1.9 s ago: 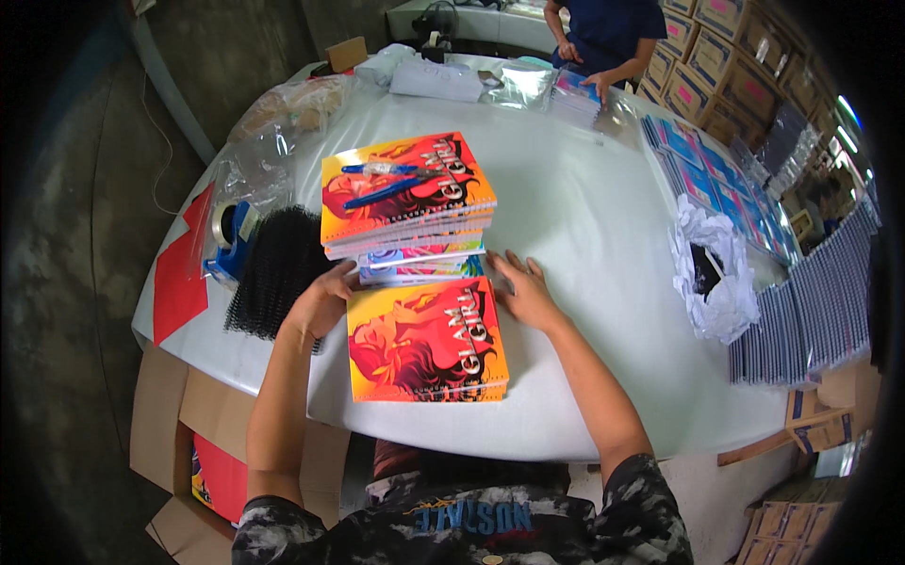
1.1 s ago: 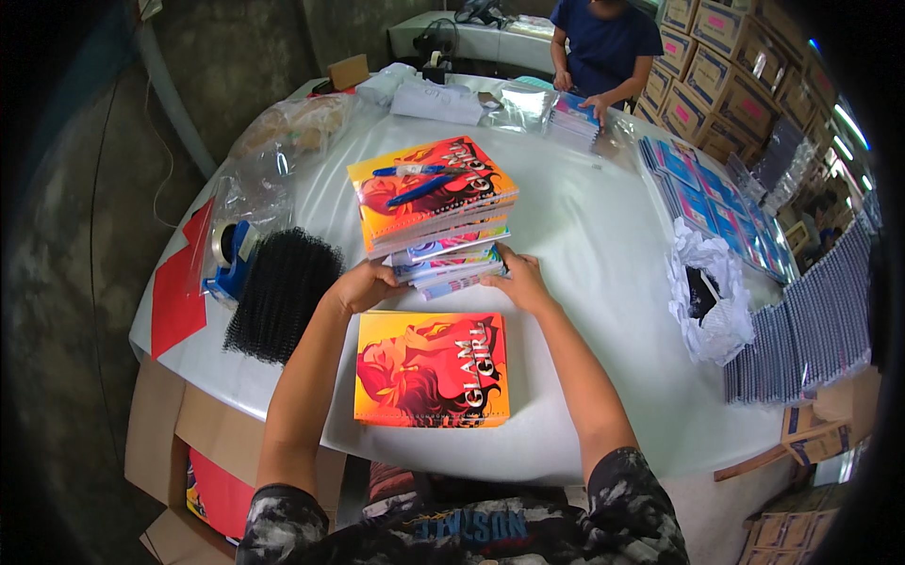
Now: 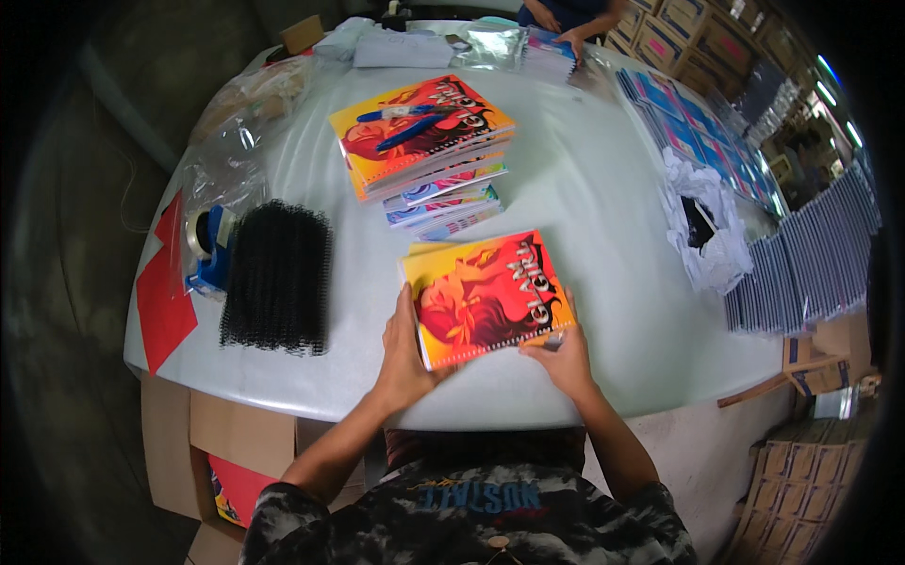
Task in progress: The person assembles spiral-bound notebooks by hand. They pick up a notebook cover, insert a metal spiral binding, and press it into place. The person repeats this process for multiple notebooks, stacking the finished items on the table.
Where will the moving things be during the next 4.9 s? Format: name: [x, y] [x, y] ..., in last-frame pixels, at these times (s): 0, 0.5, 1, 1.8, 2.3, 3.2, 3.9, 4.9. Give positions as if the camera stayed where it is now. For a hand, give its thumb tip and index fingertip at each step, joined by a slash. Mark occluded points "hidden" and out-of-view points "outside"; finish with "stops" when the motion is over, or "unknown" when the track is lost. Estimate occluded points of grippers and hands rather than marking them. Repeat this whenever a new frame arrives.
short stack of unbound orange notebooks: [486, 298] [487, 265] stops
bundle of black spiral coils: [277, 277] [277, 277] [277, 277] [286, 280] [255, 294] stops
orange Glam Girl notebook: [486, 295] [490, 260] [484, 257] [488, 259] [488, 259] [488, 267] [526, 346] [484, 346]
black spiral coil: hidden hidden hidden hidden hidden [353, 257] [406, 342] [383, 358]
left hand: [460, 363]/[401, 286] [461, 337]/[403, 275] [468, 329]/[398, 271] [359, 284]/[324, 249] [299, 312]/[286, 289] [325, 267]/[342, 247] [446, 360]/[437, 348] [441, 361]/[424, 350]
right hand: [519, 350]/[562, 287] [525, 322]/[563, 251] [524, 308]/[552, 233] [594, 482]/[584, 425] outside [522, 299]/[519, 281] [568, 355]/[597, 328] [522, 357]/[511, 338]

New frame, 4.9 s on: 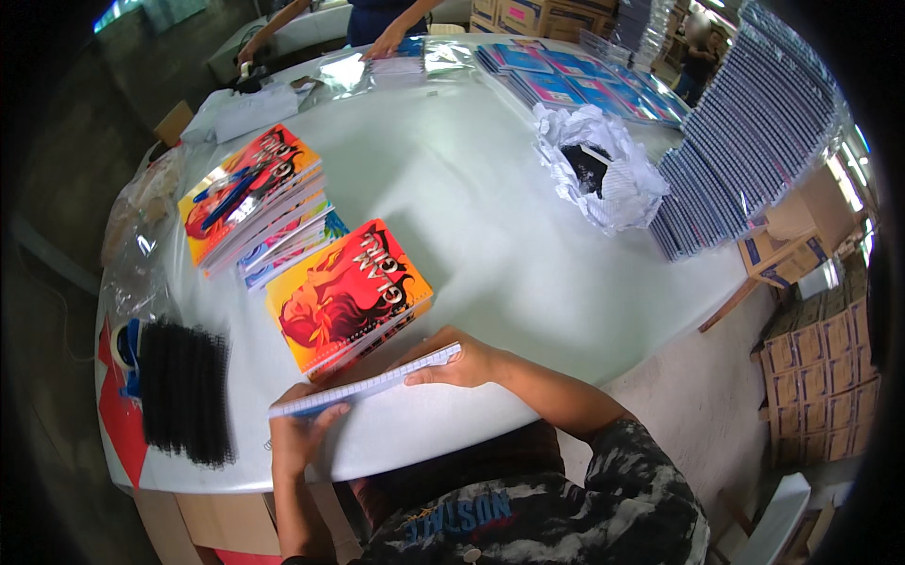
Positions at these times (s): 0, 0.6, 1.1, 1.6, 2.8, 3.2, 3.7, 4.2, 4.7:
orange Glam Girl notebook: [368, 384] [376, 352] [378, 354] [378, 367] [374, 389] [373, 399] [392, 428] [383, 426] [367, 431]
black spiral coil: [290, 421] [258, 385] [257, 399] [248, 435] [218, 428] [220, 419] [251, 407] [289, 400] [296, 411]
left hand: [344, 409]/[327, 402] [265, 375]/[278, 372] [276, 363]/[279, 370] [269, 363]/[275, 372] [285, 385]/[277, 368] [299, 373]/[266, 322] [391, 471]/[342, 428] [402, 477]/[361, 415] [409, 450]/[363, 396]
right hand: [410, 384]/[392, 368] [429, 333]/[413, 313] [431, 337]/[414, 318] [434, 349]/[410, 333] [430, 374]/[406, 360] [425, 394]/[405, 374] [421, 414]/[403, 398] [418, 422]/[401, 402] [405, 427]/[382, 408]

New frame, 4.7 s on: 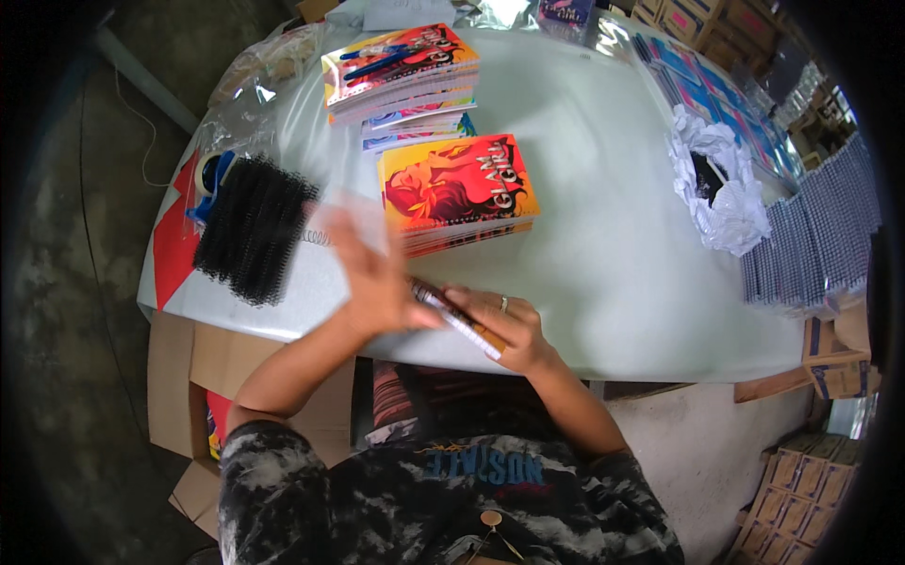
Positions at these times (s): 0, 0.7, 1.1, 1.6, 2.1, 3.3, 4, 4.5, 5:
orange Glam Girl notebook: [436, 302] [422, 280] [445, 255] [551, 320] [582, 278] [590, 275] stops
orange Glam Girl notebook: [457, 184] [457, 184] [457, 184] [457, 184] [459, 183] [486, 273] [485, 275] [480, 276] [479, 282]
black spiral coil: [375, 258] [396, 256] [444, 235] [588, 284] [610, 243] stops
black spiral coil: hidden hidden hidden hidden hidden [319, 178] [338, 267] [330, 290] [319, 271]
left hand: [456, 350]/[440, 276] [465, 383]/[476, 334] [509, 398]/[473, 293] [526, 252]/[532, 247] [462, 229]/[457, 172] [278, 240]/[282, 225] [369, 242]/[370, 262] [369, 212]/[358, 262] [376, 259]/[381, 231]
right hand: [466, 323]/[456, 291] [458, 317]/[453, 273] [445, 364]/[468, 286] [545, 269]/[557, 261] [575, 252]/[600, 217] [530, 300]/[527, 280] [532, 292]/[529, 267] [531, 300]/[522, 277] [526, 300]/[518, 278]

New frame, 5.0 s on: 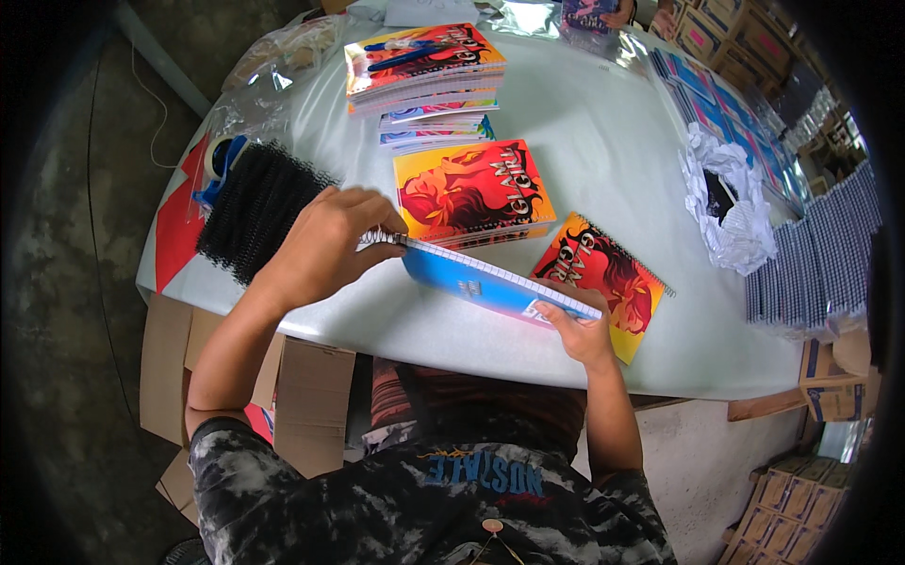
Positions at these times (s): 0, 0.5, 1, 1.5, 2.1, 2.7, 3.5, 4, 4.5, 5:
orange Glam Girl notebook: [492, 284] [487, 295] [493, 311] [469, 323] [463, 321] [448, 276] [532, 258] [536, 330] [672, 229] [619, 278]
black spiral coil: [332, 261] [335, 244] [357, 236] [371, 254] [397, 263] [421, 251] [548, 264] [582, 305] [627, 281] [588, 313]
left hand: [392, 253]/[399, 225] [401, 259]/[405, 201] [429, 329]/[389, 254] [425, 326]/[386, 262] [463, 360]/[425, 272] [470, 404]/[493, 327] [522, 390]/[523, 301] [529, 277]/[537, 265] [582, 241]/[563, 197] [553, 294]/[561, 256]
right hand: [539, 306]/[533, 283] [528, 317]/[521, 290] [504, 334]/[504, 302] [493, 342]/[492, 313] [481, 339]/[481, 307] [475, 325]/[476, 290] [489, 394]/[542, 290] [544, 301]/[566, 295] [675, 315]/[701, 309] [612, 346]/[658, 332]

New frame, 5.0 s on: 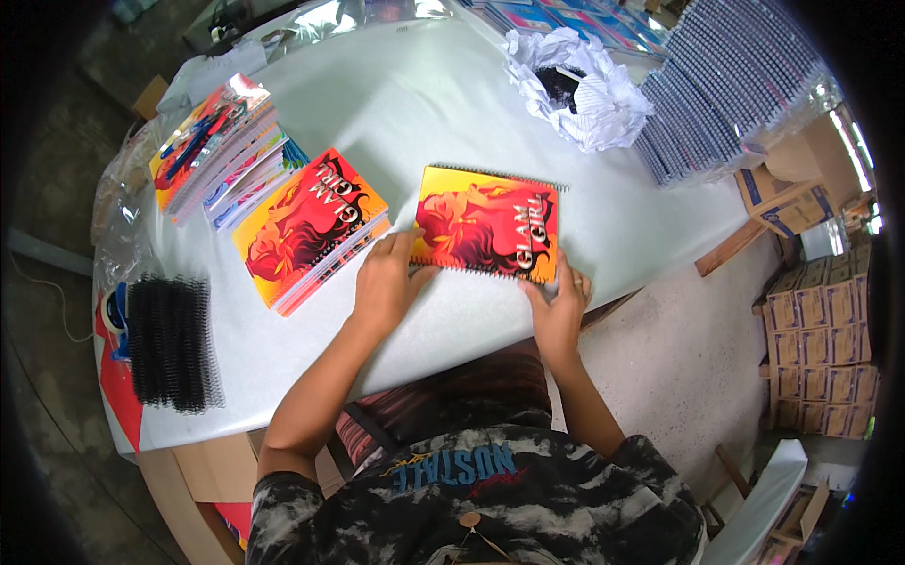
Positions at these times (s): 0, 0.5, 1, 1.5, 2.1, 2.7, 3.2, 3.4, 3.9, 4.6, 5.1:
orange Glam Girl notebook: [308, 225] [308, 251] [383, 300] [389, 286] [388, 284] [385, 295] [360, 345] [366, 340] [356, 343] [340, 344] [331, 327]
black spiral coil: [475, 273] [468, 252] stops
black spiral coil: hidden hidden [188, 337] [173, 296] [257, 312] [236, 314] [226, 328] [231, 313] [248, 318] [259, 333] [285, 310]
left hand: [431, 274]/[418, 236] [326, 292]/[322, 265] [215, 363]/[208, 373] [175, 356]/[167, 339] [278, 277]/[288, 293] [285, 291]/[280, 253] [324, 340]/[212, 305] [324, 368]/[239, 330] [370, 402]/[320, 336] [376, 383]/[290, 325] [411, 415]/[375, 346]
right hand: [521, 288]/[560, 251] [488, 298]/[523, 245] [451, 284]/[446, 265] [454, 281]/[443, 255] [451, 284]/[438, 261] [443, 296]/[424, 275] [412, 351]/[395, 321] [410, 348]/[394, 321] [403, 354]/[383, 328] [394, 358]/[377, 333] [392, 343]/[375, 321]

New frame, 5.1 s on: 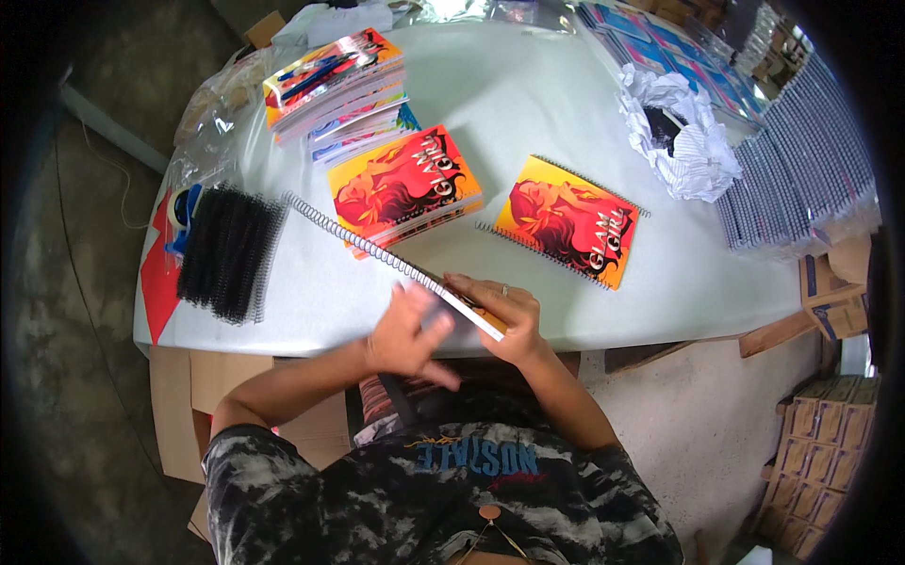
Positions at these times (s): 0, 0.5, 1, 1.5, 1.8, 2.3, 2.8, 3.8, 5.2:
orange Glam Girl notebook: [407, 275] [415, 296] [407, 274] [511, 304] [535, 284] [590, 266] [577, 206] [573, 199] [573, 199]
orange Glam Girl notebook: [403, 184] [403, 184] [403, 184] [403, 184] [403, 184] [403, 184] [403, 184] [404, 185] [480, 254]
black spiral coil: [368, 247] [369, 261] [401, 266] [541, 243] [579, 248] [624, 251] [598, 173] [593, 165] [593, 165]
left hand: [446, 387]/[441, 308] [462, 353]/[441, 275] [464, 379]/[458, 298] [466, 292]/[476, 252] [512, 224]/[521, 213] [553, 201]/[551, 195] [538, 233]/[525, 188] [430, 225]/[423, 190] [252, 266]/[249, 262]
right hand: [456, 310]/[449, 284] [449, 310]/[442, 276] [451, 310]/[447, 274] [503, 310]/[525, 236] [539, 247]/[552, 237] [588, 228]/[607, 215] [586, 288]/[610, 264] [615, 274]/[648, 255] [538, 278]/[534, 246]

